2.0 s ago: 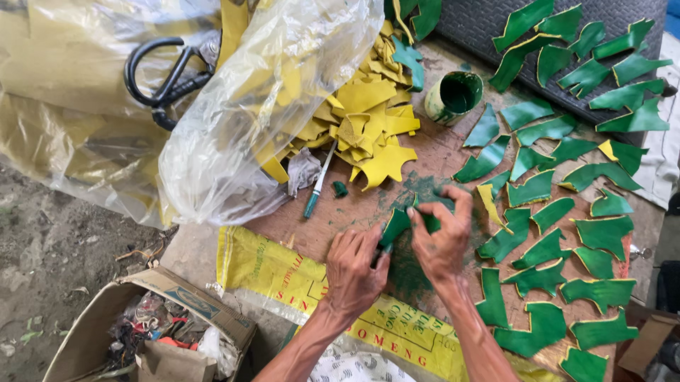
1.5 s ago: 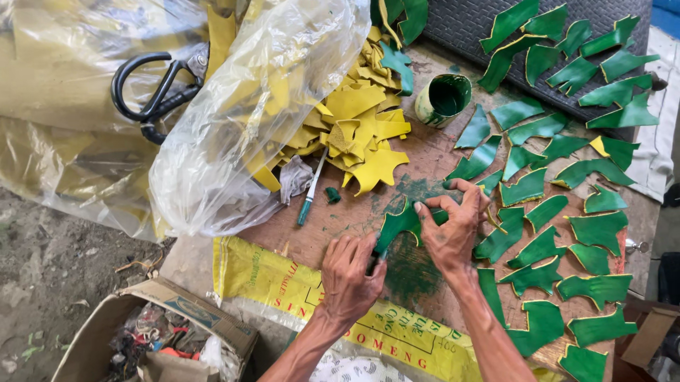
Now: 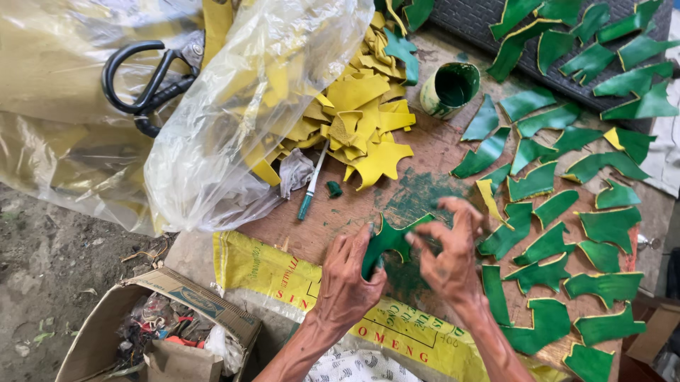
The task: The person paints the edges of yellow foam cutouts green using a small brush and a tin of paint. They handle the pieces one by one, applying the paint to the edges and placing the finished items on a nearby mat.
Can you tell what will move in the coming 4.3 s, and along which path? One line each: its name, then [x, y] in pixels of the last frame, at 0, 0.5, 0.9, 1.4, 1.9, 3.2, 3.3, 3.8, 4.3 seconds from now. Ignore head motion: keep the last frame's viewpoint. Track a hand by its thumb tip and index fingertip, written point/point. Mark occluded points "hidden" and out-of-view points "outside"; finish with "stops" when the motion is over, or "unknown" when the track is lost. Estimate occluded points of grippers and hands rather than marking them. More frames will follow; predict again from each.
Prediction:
left hand: [376, 265]/[366, 221] [377, 264]/[366, 221] [376, 265]/[367, 224] [376, 266]/[368, 224] [376, 265]/[368, 225] [359, 267]/[350, 241] [359, 267]/[350, 240] [360, 268]/[351, 243] [358, 268]/[352, 248]
right hand: [406, 236]/[417, 231] [411, 253]/[419, 246] [399, 254]/[407, 247] [408, 254]/[419, 249] [406, 234]/[419, 234] [421, 255]/[428, 248] [415, 257]/[424, 249] [411, 245]/[420, 244] [423, 222]/[436, 222]

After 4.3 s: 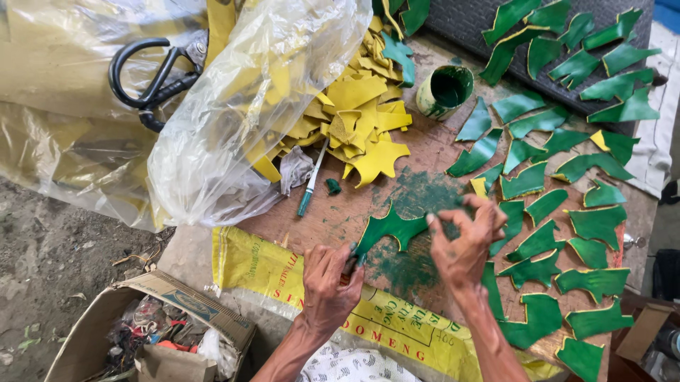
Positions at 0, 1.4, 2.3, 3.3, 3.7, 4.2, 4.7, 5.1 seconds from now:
left hand: [359, 261]/[354, 241] [349, 264]/[354, 242] [348, 253]/[341, 221] [361, 263]/[341, 223] [363, 262]/[348, 222] [361, 262]/[342, 219] [364, 258]/[344, 219] [370, 258]/[356, 219]
right hand: [422, 219]/[435, 219] [378, 251]/[385, 244] [373, 247]/[379, 242] [367, 244]/[374, 236] [374, 234]/[382, 230] [381, 229]/[389, 223] [377, 231]/[383, 227] [384, 236]/[391, 231]

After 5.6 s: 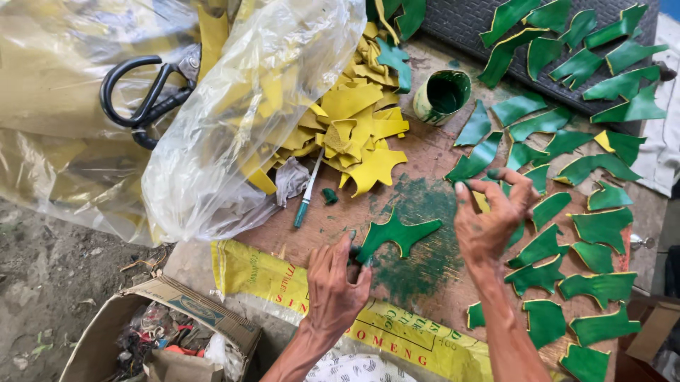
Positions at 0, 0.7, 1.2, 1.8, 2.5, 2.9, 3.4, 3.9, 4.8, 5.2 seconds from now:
green spiky foam cutout: [396, 232] [458, 87] outside [472, 24] [460, 10] stops
broad green foam cutout: [411, 15] [411, 15] [411, 15] [411, 15] [416, 5] [423, 7] [399, 203] [382, 223] [392, 221] [391, 222]
small green foam cutout: [390, 7] [390, 7] [390, 7] [390, 7] [390, 7] [389, 65] [387, 179] [341, 219] stops
left hand: [365, 269]/[348, 233] [461, 85]/[503, 22] outside [471, 32]/outside [429, 38]/outside [443, 23]/outside [408, 240]/[412, 190] [359, 266]/[364, 235] [356, 249]/[367, 227] [355, 250]/[365, 226]
right hand: [454, 190]/[466, 187] [536, 204]/[551, 199] [517, 223]/[531, 221] [508, 225]/[519, 223] [508, 226]/[521, 221] [512, 224]/[524, 222] [500, 226]/[515, 221] [394, 254]/[400, 247] [384, 262]/[390, 253] [380, 264]/[386, 255]

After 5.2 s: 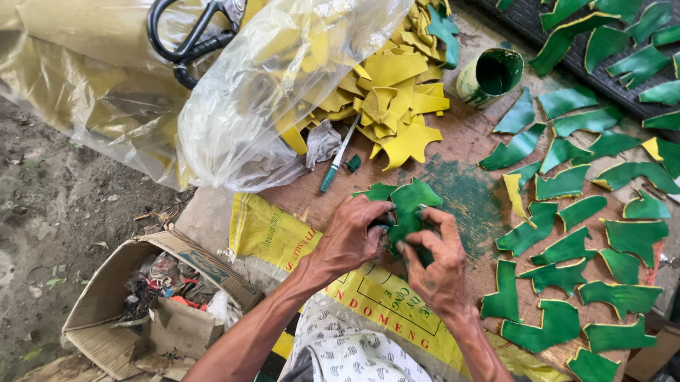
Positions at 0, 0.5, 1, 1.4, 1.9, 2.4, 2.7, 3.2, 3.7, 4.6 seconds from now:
broad green foam cutout: [411, 210] [410, 207] [410, 205] [407, 207] [407, 213] [408, 209] [405, 229] stops
left hand: [377, 230]/[392, 206] [375, 227]/[390, 203] [375, 226]/[389, 190] [383, 257]/[387, 207] [377, 260]/[380, 205] [377, 260]/[375, 198] [370, 266]/[376, 204] [370, 266]/[376, 210] [381, 271]/[382, 225] [382, 273]/[385, 234]
right hand: [401, 247]/[409, 238] [401, 235]/[410, 229] [396, 229]/[406, 221] [418, 221]/[424, 215] [409, 231]/[421, 227] [403, 219]/[414, 219] [399, 257]/[408, 251] [412, 220]/[425, 221] [409, 211]/[421, 210] [399, 210]/[409, 210]

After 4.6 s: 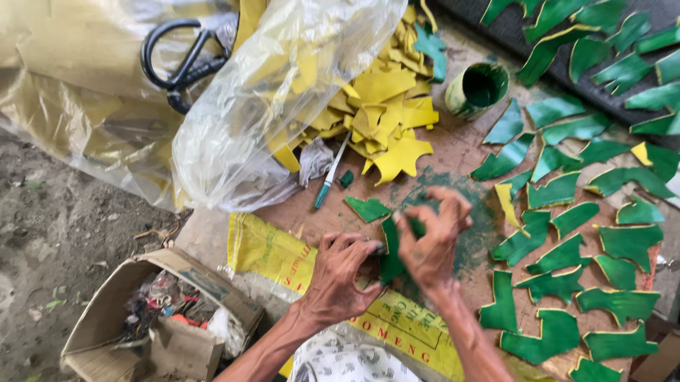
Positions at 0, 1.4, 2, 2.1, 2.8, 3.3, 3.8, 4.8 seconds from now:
left hand: [378, 285]/[378, 246] [382, 287]/[390, 242] stops
right hand: [392, 222]/[402, 221] [412, 226]/[427, 226] [439, 223]/[455, 225] [419, 229]/[435, 229] [423, 224]/[441, 226] [399, 224]/[415, 229] [405, 209]/[419, 213] [389, 223]/[402, 223]

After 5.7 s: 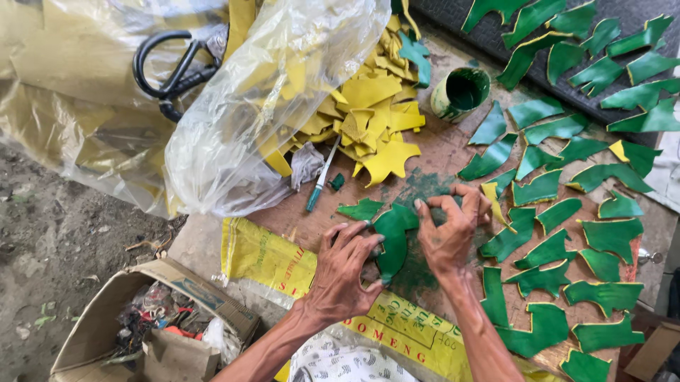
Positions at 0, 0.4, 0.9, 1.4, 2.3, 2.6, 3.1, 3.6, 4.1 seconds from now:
left hand: [379, 280]/[381, 237] [379, 280]/[381, 236] [382, 281]/[383, 234] [380, 282]/[381, 233] [380, 281]/[380, 227] stops
right hand: [410, 207]/[424, 209] [394, 206]/[407, 201] [390, 225]/[403, 226] [395, 239]/[403, 237] [390, 263]/[397, 259] [393, 255]/[398, 254] [400, 225]/[408, 220] [394, 246]/[401, 240] [397, 211]/[405, 214]

